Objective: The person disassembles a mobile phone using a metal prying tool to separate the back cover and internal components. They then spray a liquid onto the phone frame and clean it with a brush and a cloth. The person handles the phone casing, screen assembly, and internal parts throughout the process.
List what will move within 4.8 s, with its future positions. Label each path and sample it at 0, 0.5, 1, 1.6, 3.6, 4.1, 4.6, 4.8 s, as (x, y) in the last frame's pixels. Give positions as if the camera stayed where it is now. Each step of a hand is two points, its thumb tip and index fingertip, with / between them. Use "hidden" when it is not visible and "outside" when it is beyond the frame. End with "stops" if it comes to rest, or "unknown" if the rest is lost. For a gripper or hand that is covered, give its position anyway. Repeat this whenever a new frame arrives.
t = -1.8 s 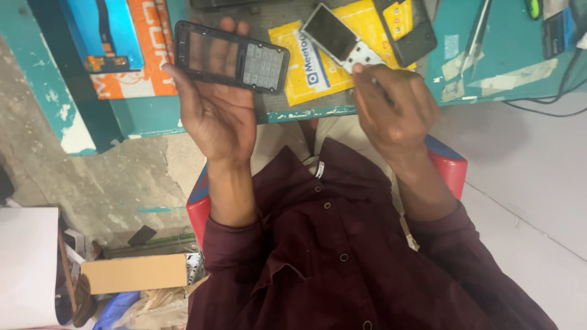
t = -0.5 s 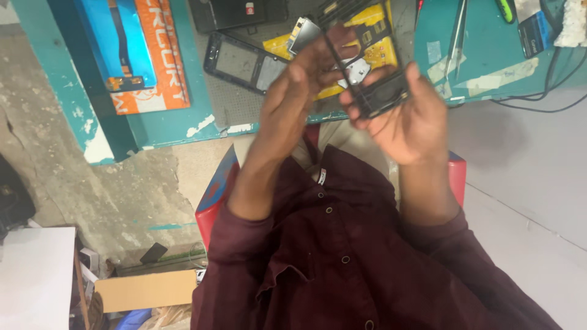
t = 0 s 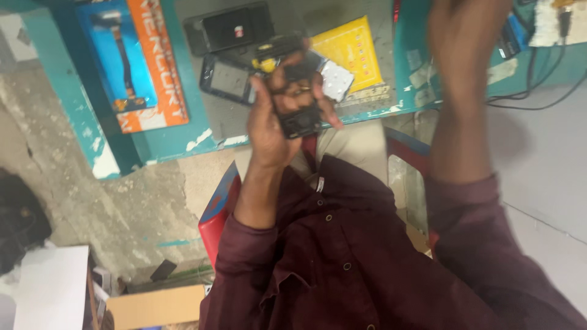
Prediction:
black phone inner frame: (292, 87) (310, 94) (312, 102) (311, 104) (252, 116) (250, 125) (275, 138) (278, 140)
green-handled brush: (431, 28) (385, 46) (331, 68) (327, 92) outside stops
left hand: (248, 82)/(307, 56) (274, 84)/(310, 43) (277, 89)/(315, 56) (292, 115)/(314, 73) (215, 111)/(249, 81) (215, 118)/(251, 86) (237, 134)/(272, 90) (243, 136)/(276, 95)

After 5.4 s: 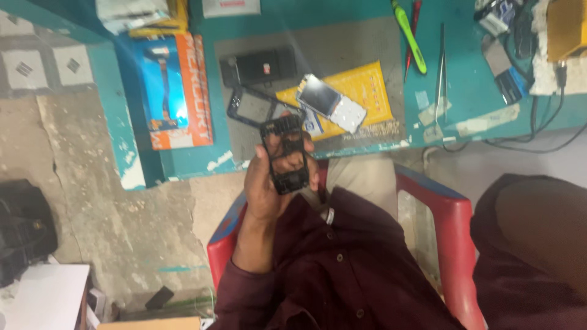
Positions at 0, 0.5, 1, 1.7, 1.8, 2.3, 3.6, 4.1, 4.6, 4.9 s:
black phone inner frame: (286, 154) (274, 140) (269, 128) (263, 128) (267, 126) (276, 114) (331, 151) stops
clear spray bottle: hidden hidden hidden hidden hidden (445, 241) (381, 187) (379, 187) (372, 189) (358, 195)
left hand: (252, 146)/(288, 113) (240, 134)/(277, 103) (232, 117)/(272, 88) (226, 118)/(270, 95) (233, 116)/(274, 100) (243, 110)/(282, 95) (304, 138)/(345, 123) (315, 134)/(348, 124) (313, 129)/(349, 120) (310, 130)/(346, 121)
right hand: (389, 51)/outside (392, 76)/(424, 25) (423, 31)/outside (427, 34)/outside (444, 37)/outside (521, 234)/(524, 108) (348, 175)/(353, 125) (347, 171)/(345, 126) (347, 190)/(328, 142) (340, 201)/(318, 155)

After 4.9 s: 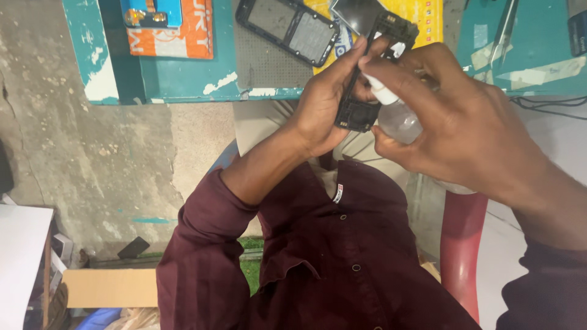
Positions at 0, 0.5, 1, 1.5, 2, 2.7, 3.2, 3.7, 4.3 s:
black phone inner frame: (371, 73) (371, 68) (375, 74) (375, 77) (371, 73) (419, 58) (575, 45) (523, 46) (511, 48)
clear spray bottle: (413, 128) (391, 117) (444, 112) (431, 118) (436, 119) (483, 114) (579, 137) (573, 100) outside
left hand: (352, 42)/(393, 43) (355, 35)/(395, 38) (344, 41)/(397, 44) (349, 45)/(392, 46) (343, 42)/(394, 39) (408, 19)/(443, 36) (575, 23)/(579, 27) (518, 15)/(538, 18) (506, 12)/(531, 33)
right hand: (381, 137)/(371, 67) (376, 131)/(366, 62) (405, 121)/(431, 48) (396, 124)/(406, 63) (398, 130)/(412, 66) (420, 121)/(456, 56) (537, 126)/(569, 106) (513, 104)/outside (509, 102)/(563, 36)

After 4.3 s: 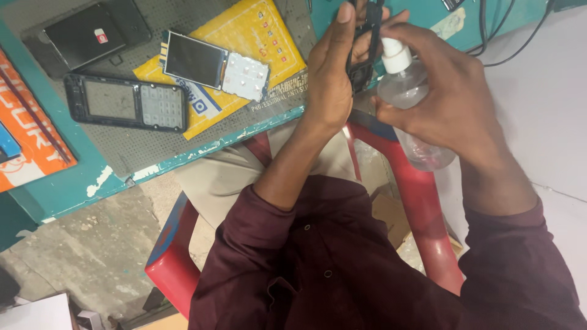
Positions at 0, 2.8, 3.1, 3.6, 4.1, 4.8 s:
black phone inner frame: (364, 41) (266, 49) (256, 60) (281, 64) (289, 65) (305, 61)
green-handled brush: hidden hidden (309, 23) (332, 70) (347, 54) (346, 82)
clear spray bottle: (413, 108) (410, 3) stops
left hand: (337, 13)/(382, 16) (213, 18)/(264, 27) (203, 36)/(264, 25) (232, 32)/(302, 21) (240, 39)/(307, 21) (257, 39)/(314, 18)
right hand: (379, 102)/(391, 30) outside (324, 42)/(312, 20) (337, 67)/(316, 61) (375, 69)/(349, 69) (346, 90)/(349, 78)

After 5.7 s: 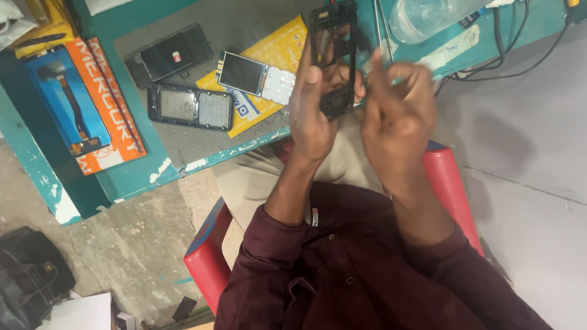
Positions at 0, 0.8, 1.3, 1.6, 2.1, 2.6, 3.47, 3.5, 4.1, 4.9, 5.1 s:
black phone inner frame: (334, 60) (358, 76) (343, 73) (340, 71) (352, 74) (359, 71) (346, 70) stops
green-handled brush: (381, 69) (392, 34) (368, 57) (368, 61) (384, 47) (372, 56) (381, 59) (371, 68) (391, 70) (377, 102) (391, 68)
left hand: (312, 67)/(333, 24) (337, 84)/(350, 49) (317, 81)/(339, 50) (314, 85)/(332, 50) (321, 82)/(343, 46) (333, 80)/(352, 55) (315, 74)/(342, 37) (316, 74)/(342, 38) (309, 70)/(339, 36) (261, 78)/(333, 39) (266, 76)/(337, 34)
right hand: (374, 87)/(369, 57) (394, 65)/(392, 34) (366, 87)/(365, 63) (364, 87)/(368, 61) (377, 80)/(377, 50) (371, 76)/(372, 48) (391, 67)/(379, 47) (388, 68)/(375, 49) (392, 71)/(374, 66) (383, 89)/(349, 87) (394, 77)/(352, 66)

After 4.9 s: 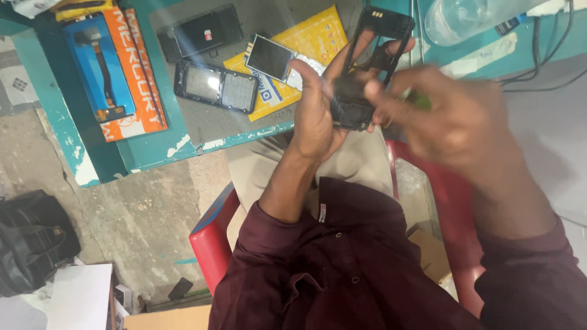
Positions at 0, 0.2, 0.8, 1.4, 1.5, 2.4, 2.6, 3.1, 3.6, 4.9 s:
black phone inner frame: (371, 68) (375, 68) (357, 68) (343, 65) (349, 69) (330, 65) (338, 70) (432, 64) (422, 87) (325, 91)
green-handled brush: (404, 99) (423, 65) (390, 125) (389, 128) (396, 113) (382, 127) (405, 111) (485, 105) (486, 129) (424, 121)
left hand: (289, 64)/(365, 33) (293, 62)/(370, 27) (320, 49)/(360, 32) (308, 50)/(341, 43) (309, 50)/(346, 45) (293, 60)/(323, 40) (298, 57)/(333, 47) (401, 99)/(422, 54) (405, 120)/(437, 92) (271, 93)/(346, 52)
right hand: (411, 87)/(377, 81) (424, 75)/(384, 59) (388, 121)/(363, 112) (384, 123)/(358, 114) (381, 111)/(359, 101) (367, 123)/(357, 113) (399, 107)/(390, 101) (476, 109)/(487, 92) (495, 126)/(504, 100) (435, 119)/(426, 84)

